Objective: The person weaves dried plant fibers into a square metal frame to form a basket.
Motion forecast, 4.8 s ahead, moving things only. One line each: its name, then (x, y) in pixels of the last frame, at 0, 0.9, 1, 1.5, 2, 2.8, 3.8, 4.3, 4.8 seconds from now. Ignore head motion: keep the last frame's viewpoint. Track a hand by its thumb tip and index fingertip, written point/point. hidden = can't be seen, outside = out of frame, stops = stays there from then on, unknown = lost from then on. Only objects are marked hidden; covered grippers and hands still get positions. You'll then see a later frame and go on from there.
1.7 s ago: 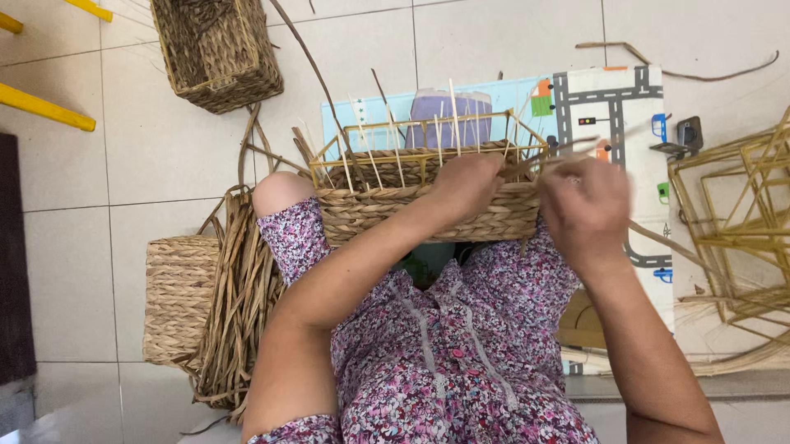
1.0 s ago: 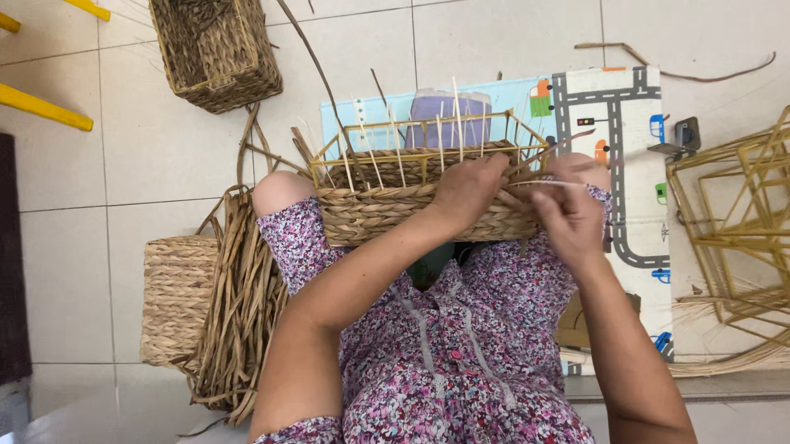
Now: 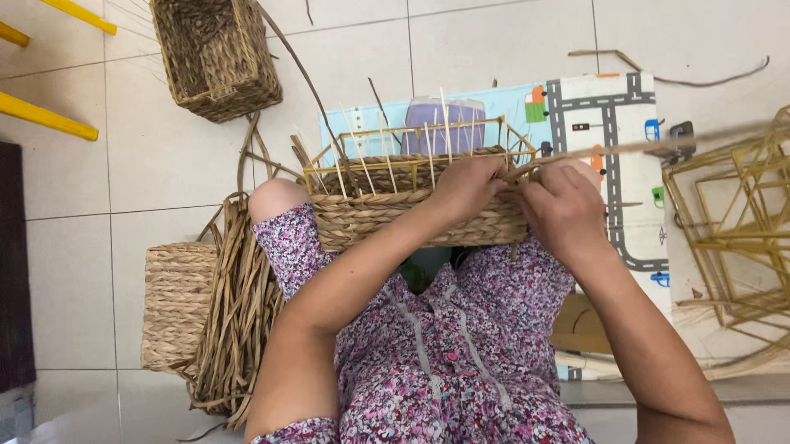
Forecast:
partly woven basket on gold metal frame: (417, 192) (419, 190) (419, 188) (412, 186) (410, 188) (412, 188) (412, 211) stops
dried plant fiber strand: (617, 149) (639, 211) (649, 204) (635, 217) (549, 173) (558, 207) (555, 245) stops
left hand: (502, 187)/(503, 181) (509, 178)/(505, 183) (509, 178)/(504, 177) (514, 171)/(511, 170) (515, 179)/(513, 178) (516, 186)/(514, 182) (220, 267)/(217, 266) (237, 261)/(239, 259) (244, 256)/(242, 255)
right hand: (522, 189)/(528, 189) (539, 182)/(547, 183) (539, 184)/(548, 188) (528, 208)/(535, 195) (526, 199)/(534, 194) (534, 170)/(525, 166) (614, 181)/(636, 156) unknown

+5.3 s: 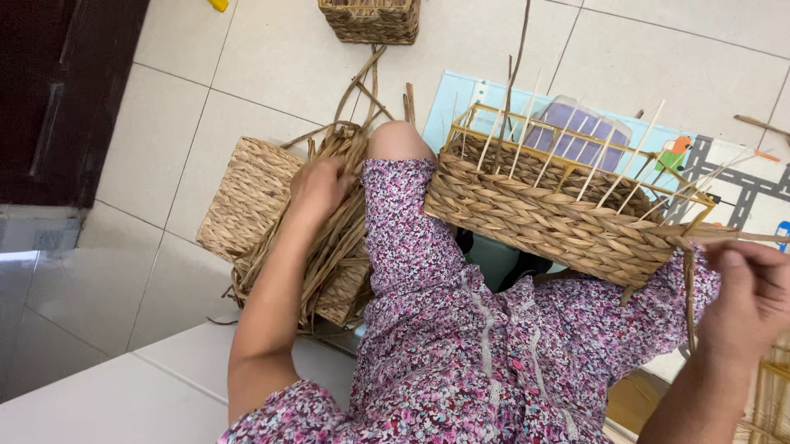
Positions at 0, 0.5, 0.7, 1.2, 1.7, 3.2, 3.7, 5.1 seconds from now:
partly woven basket on gold metal frame: (559, 202) (559, 202) (563, 199) (533, 187) (534, 182) (538, 195) (582, 224) (604, 202)
dried plant fiber strand: (689, 296) (689, 296) (689, 296) (674, 298) (683, 283) (699, 269) (654, 241) (724, 253)
long flat dried fiber strand: (323, 185) (649, 251) (686, 222) (717, 225) (670, 243) (684, 306) (607, 331) (580, 328)
left hand: (352, 179)/(346, 177) (506, 247)/(515, 227) (480, 181)/(488, 158) (642, 214)/(647, 210) (644, 214)/(650, 209) (640, 213)/(647, 209) (553, 200)/(566, 185) (548, 205)/(553, 200)
right hand: (732, 258)/(728, 257) (788, 253)/(761, 245) (789, 265)/(774, 257) (720, 245)/(715, 235) (665, 220)/(672, 215) (727, 210)/(718, 200) (712, 212)/(699, 189) (611, 228)/(622, 210)

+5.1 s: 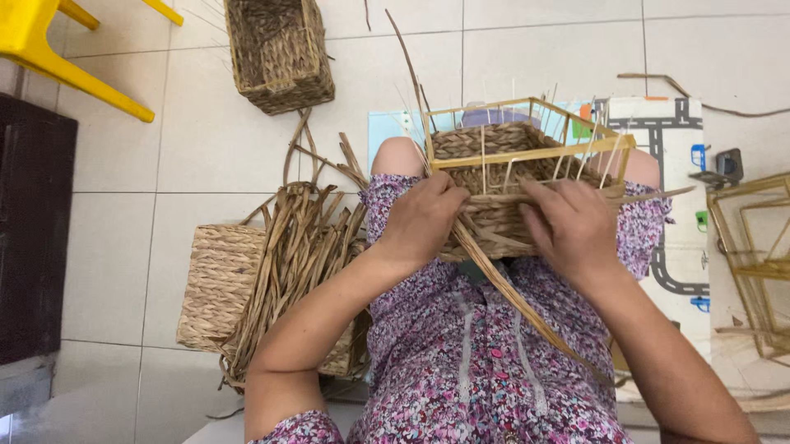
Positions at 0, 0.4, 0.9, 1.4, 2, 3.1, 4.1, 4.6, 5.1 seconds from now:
long flat dried fiber strand: (525, 306) (527, 305) (502, 198) (587, 204) (561, 202) (518, 207) (541, 260) (510, 233) (524, 202)
left hand: (458, 204)/(461, 198) (466, 195)/(455, 183) (473, 223)/(474, 204) (470, 213)/(474, 201) (480, 200)/(481, 185) (489, 197)/(495, 187) (488, 199)/(485, 194) (494, 198)/(497, 193) (497, 205)/(499, 193)
right hand: (517, 207)/(520, 188) (522, 218)/(526, 209) (522, 208)/(518, 180) (492, 192)/(488, 181) (495, 231)/(492, 225) (536, 200)/(532, 188) (535, 214)/(543, 210) (528, 227)/(528, 215) (527, 229)/(530, 213)

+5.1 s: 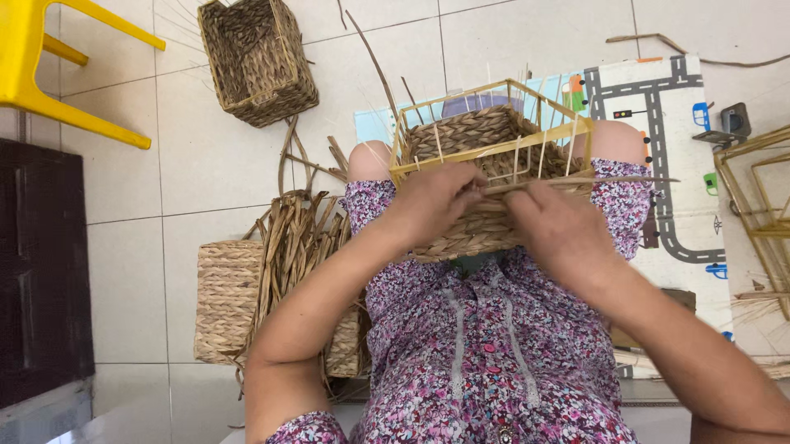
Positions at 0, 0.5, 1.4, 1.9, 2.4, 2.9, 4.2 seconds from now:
long flat dried fiber strand: (506, 190) (585, 152) (536, 263) (534, 271) (552, 268) (542, 281) (427, 150)
left hand: (479, 196)/(481, 184) (485, 187)/(480, 182) (467, 206)/(472, 191) (456, 218)/(463, 210) (478, 215)/(489, 216) (463, 195)/(471, 196) (396, 51)/(364, 76)
right hand: (512, 218)/(513, 201) (530, 200)/(533, 188) (484, 206)/(487, 194) (483, 225)/(483, 213) (486, 227)/(486, 213) (482, 236)/(489, 224) (519, 209)/(525, 196)

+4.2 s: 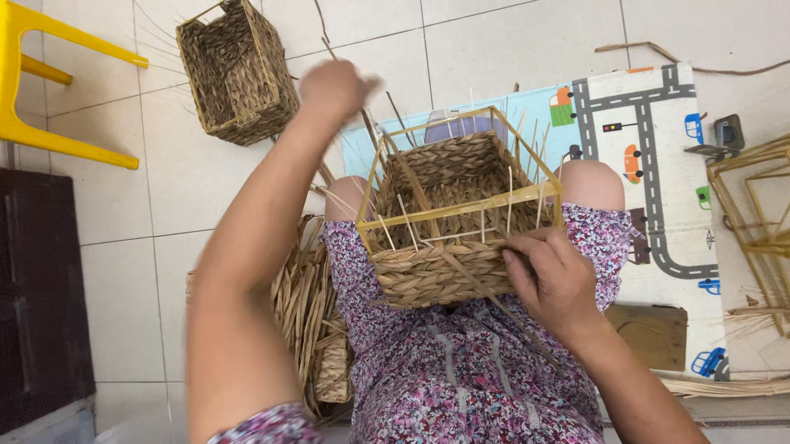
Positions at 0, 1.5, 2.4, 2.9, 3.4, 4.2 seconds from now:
partly woven basket on gold metal frame: (459, 212) (457, 207) (441, 218) (439, 222) (472, 215) (447, 225)
long flat dried fiber strand: (413, 185) (576, 228) (537, 236) (494, 237) (545, 227) (522, 240)
left hand: (381, 82)/(350, 106) (428, 245)/(441, 229) (444, 239)/(451, 230) (458, 235)/(460, 229) (360, 224)/(363, 209) (316, 269)/(311, 271)
right hand: (507, 252)/(513, 240) (550, 348)/(499, 291) (487, 238)/(471, 207) (523, 233)/(530, 225) (558, 236)/(577, 239) (494, 283)/(501, 284)

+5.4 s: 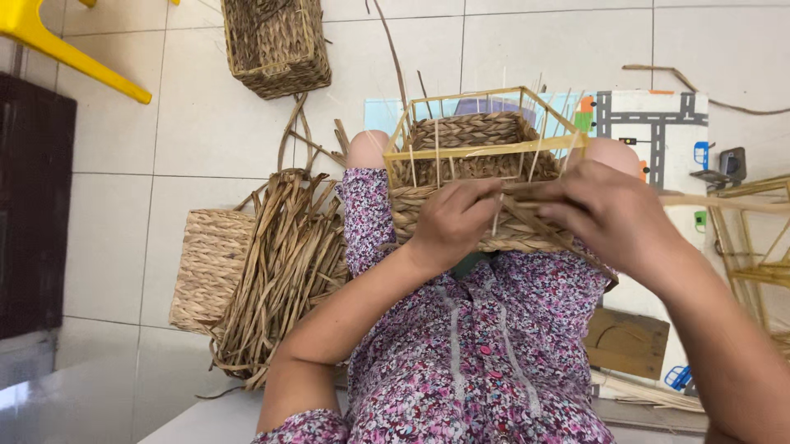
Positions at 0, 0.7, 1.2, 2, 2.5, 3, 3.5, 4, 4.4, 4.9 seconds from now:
long pale dried fiber strand: (679, 200) (668, 214) (654, 217) (549, 190) (561, 208) (635, 196) (560, 232) (564, 197) (694, 177) (700, 202)
left hand: (493, 204)/(496, 198) (499, 189)/(497, 184) (497, 190)/(492, 187) (509, 187)/(518, 173) (511, 183)/(509, 184) (499, 185)/(504, 176) (521, 180)/(512, 181) (539, 212)/(542, 190) (539, 187)/(530, 182) (542, 184)/(545, 177)
right hand: (548, 215)/(545, 198) (526, 195)/(534, 182) (525, 196)/(537, 179) (548, 216)/(545, 200) (618, 171)/(617, 156) (531, 197)/(525, 209) (581, 207)/(593, 201) (582, 208)/(582, 190) (556, 189)/(549, 179) (580, 199)/(579, 181)

